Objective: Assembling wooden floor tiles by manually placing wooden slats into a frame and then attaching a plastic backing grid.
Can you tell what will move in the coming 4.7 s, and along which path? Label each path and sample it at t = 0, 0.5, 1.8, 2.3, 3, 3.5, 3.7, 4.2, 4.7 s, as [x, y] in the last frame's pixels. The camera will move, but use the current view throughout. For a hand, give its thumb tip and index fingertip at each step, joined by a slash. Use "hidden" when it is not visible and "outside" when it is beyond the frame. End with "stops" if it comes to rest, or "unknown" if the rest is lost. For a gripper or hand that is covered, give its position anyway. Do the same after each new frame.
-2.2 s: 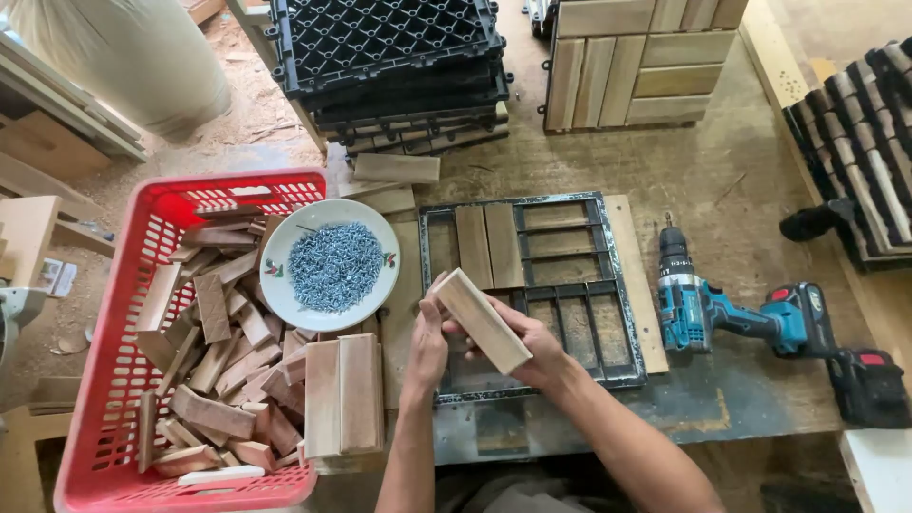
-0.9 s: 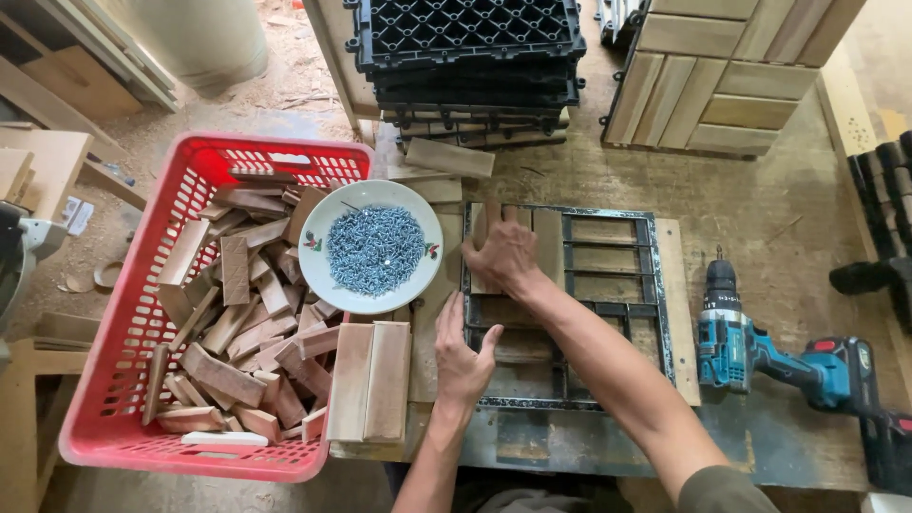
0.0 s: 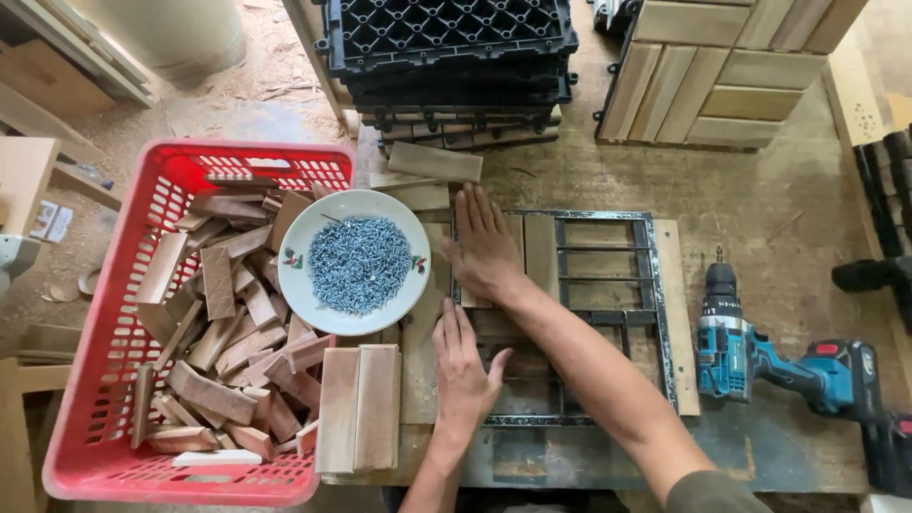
left hand: [511, 350]/[458, 306] [507, 346]/[458, 305] [523, 314]/[501, 251] [546, 317]/[498, 248] [531, 318]/[507, 254] [544, 317]/[512, 260] [601, 374]/[619, 350] [598, 409]/[620, 378] [448, 407]/[429, 424]
right hand: [443, 236]/[461, 193] [486, 279]/[491, 235] [530, 287]/[539, 249] [510, 244]/[509, 215] [517, 192]/[524, 154] [517, 189]/[525, 154] [518, 243]/[488, 197] [461, 219]/[421, 185] [395, 379]/[369, 320]

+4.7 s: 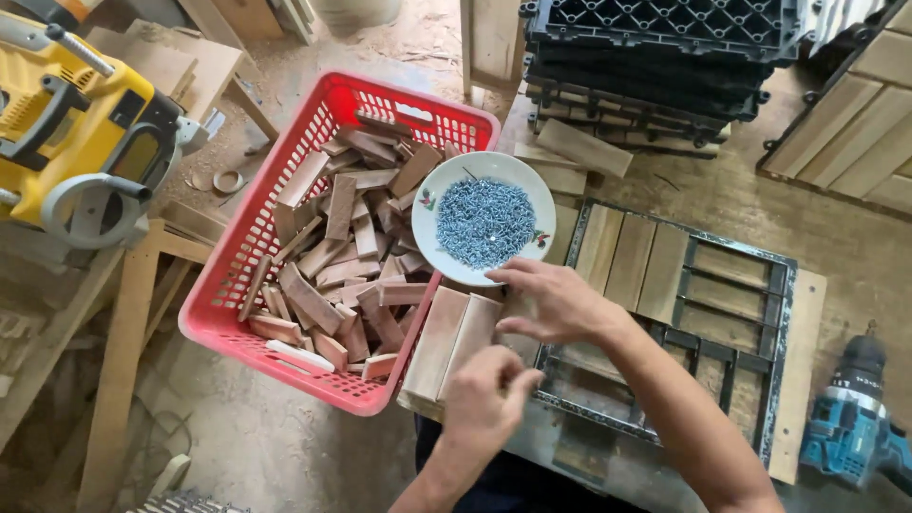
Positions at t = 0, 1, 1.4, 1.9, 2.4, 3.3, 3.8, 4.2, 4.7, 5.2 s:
tan wooden slat: [472, 342] [635, 303] [664, 273] [737, 252] [735, 258] [733, 256] [747, 258] stops
left hand: [541, 373]/[520, 381] [603, 312]/[605, 297] [630, 290]/[625, 246] [707, 259]/[696, 229] [696, 265]/[697, 233] [683, 255]/[687, 230] [677, 268]/[685, 237] [683, 271]/[693, 231] [696, 278]/[697, 240] [705, 298]/[702, 245]
right hand: [495, 332]/[485, 271] [687, 313]/[677, 294] [688, 299]/[700, 275] [766, 275]/[785, 260] [735, 284]/[763, 272] [722, 272]/[766, 260] [700, 260]/[741, 216] [786, 179]/[835, 147] [756, 204]/[806, 172] [748, 225]/[791, 190]

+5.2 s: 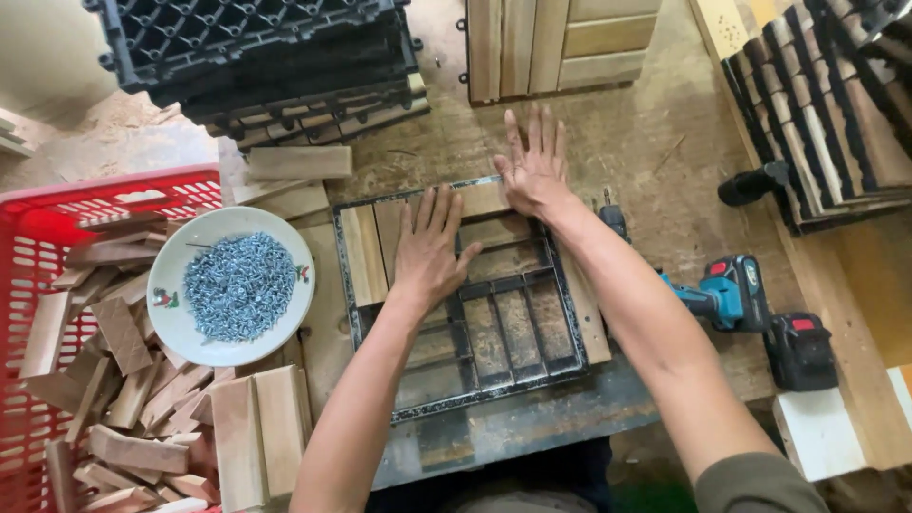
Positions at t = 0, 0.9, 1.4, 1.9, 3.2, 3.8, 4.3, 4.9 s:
pinkish wooden slat: [237, 443] [257, 416] [381, 385] [480, 299] [494, 226] stops
left hand: [482, 245]/[459, 198] [288, 425]/[229, 413] [369, 389]/[367, 351] [458, 314]/[452, 291] [472, 251]/[453, 212] [476, 271]/[431, 209] [471, 272]/[443, 219] [478, 260]/[459, 216]
right hand: [493, 158]/[506, 112] [333, 386]/[326, 358] [386, 363]/[347, 337] [483, 303]/[470, 261] [505, 201]/[519, 148] [457, 248]/[452, 221] [458, 246]/[461, 228] [510, 234]/[518, 195]

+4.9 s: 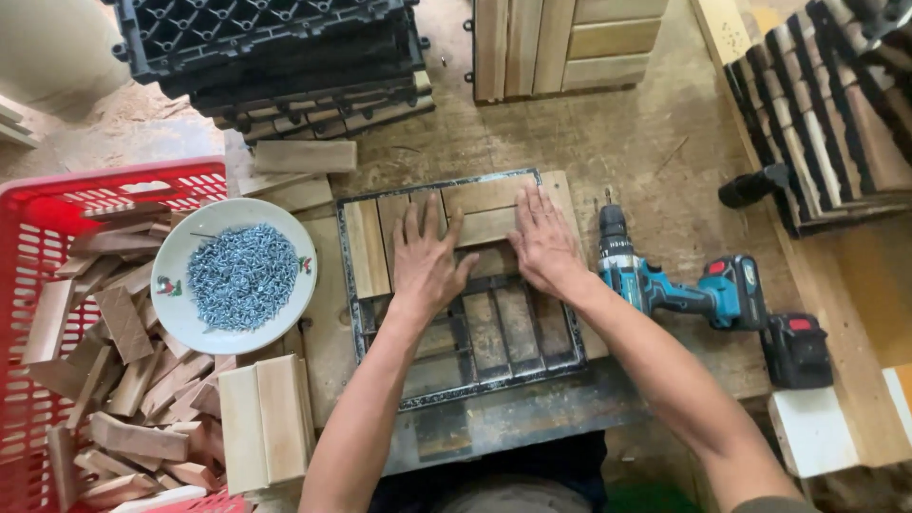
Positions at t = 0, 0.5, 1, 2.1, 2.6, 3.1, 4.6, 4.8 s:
light brown wooden slat: [282, 418] [282, 418] [282, 418] [282, 418] [301, 416] [483, 342] [477, 328] [474, 330]
left hand: [478, 258]/[459, 214] [483, 262]/[456, 209] [483, 266]/[442, 218] [278, 423]/[223, 396] [319, 452]/[245, 413] [425, 359]/[436, 342] [417, 297]/[416, 265] [429, 338]/[425, 303]
right hand: [510, 234]/[519, 195] [452, 166]/[455, 121] [481, 208]/[494, 160] [306, 403]/[289, 341] [314, 383]/[313, 355] [503, 348]/[509, 339] [496, 291]/[506, 261] [477, 348]/[470, 319]

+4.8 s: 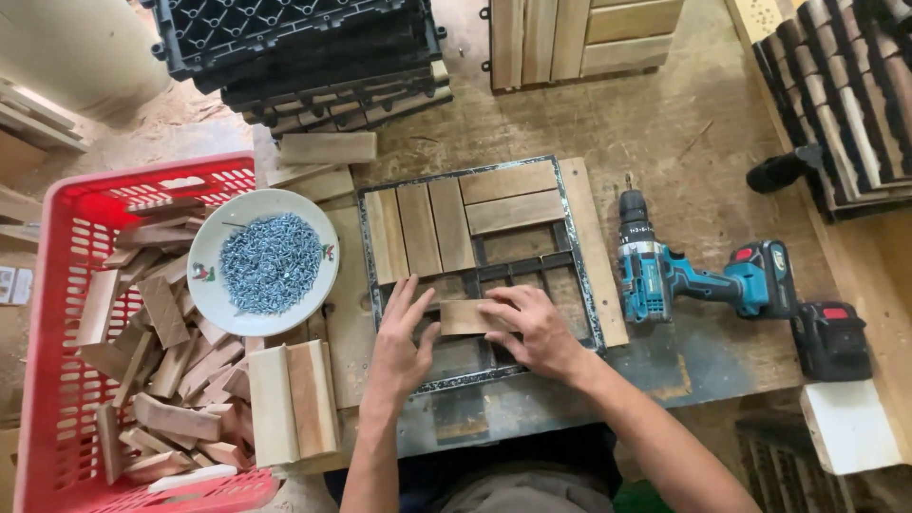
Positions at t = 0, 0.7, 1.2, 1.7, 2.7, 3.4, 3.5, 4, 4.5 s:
light brown wooden slat: [482, 316] [517, 244] [514, 244] [514, 244] [494, 270] [515, 244] stops
left hand: [438, 325]/[434, 290] [464, 307]/[441, 260] [470, 305]/[443, 253] [488, 291]/[475, 239] [458, 299]/[448, 229] [462, 272]/[449, 239] [465, 273]/[451, 240] [481, 279]/[470, 248] [481, 282]/[477, 256]
right hand: [486, 335]/[479, 306] [515, 259]/[508, 240] [515, 256]/[503, 236] [515, 265]/[503, 240] [519, 221]/[548, 264] [511, 264]/[502, 241] [507, 264]/[496, 242] [508, 266]/[496, 248] [504, 263]/[482, 245]

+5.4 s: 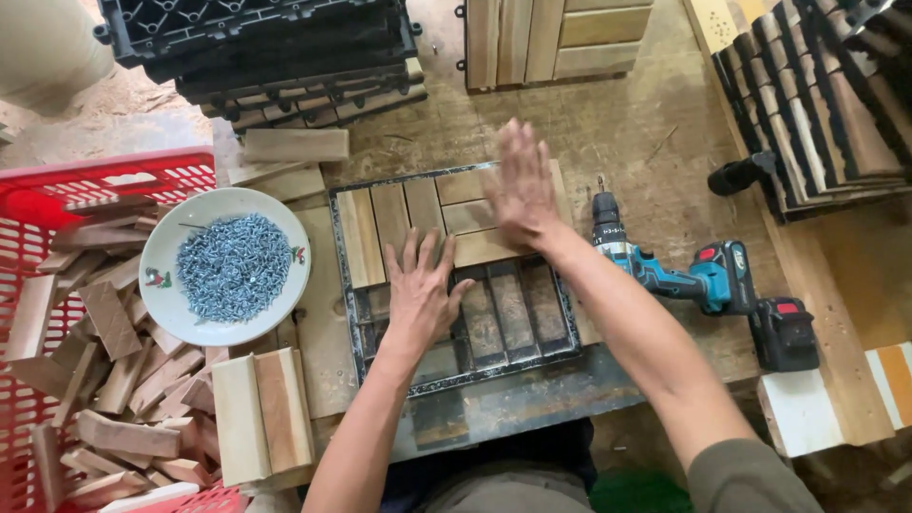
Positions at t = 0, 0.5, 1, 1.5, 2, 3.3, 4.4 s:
left hand: [474, 284]/[453, 241] [478, 298]/[417, 226] [478, 295]/[423, 223] [483, 289]/[465, 238] [488, 294]/[469, 241] [485, 315]/[444, 249] [280, 401]/[242, 389]
right hand: [478, 176]/[498, 127] [441, 166]/[442, 105] [476, 146]/[488, 93] [485, 193]/[500, 143] [484, 206]/[500, 151] unknown

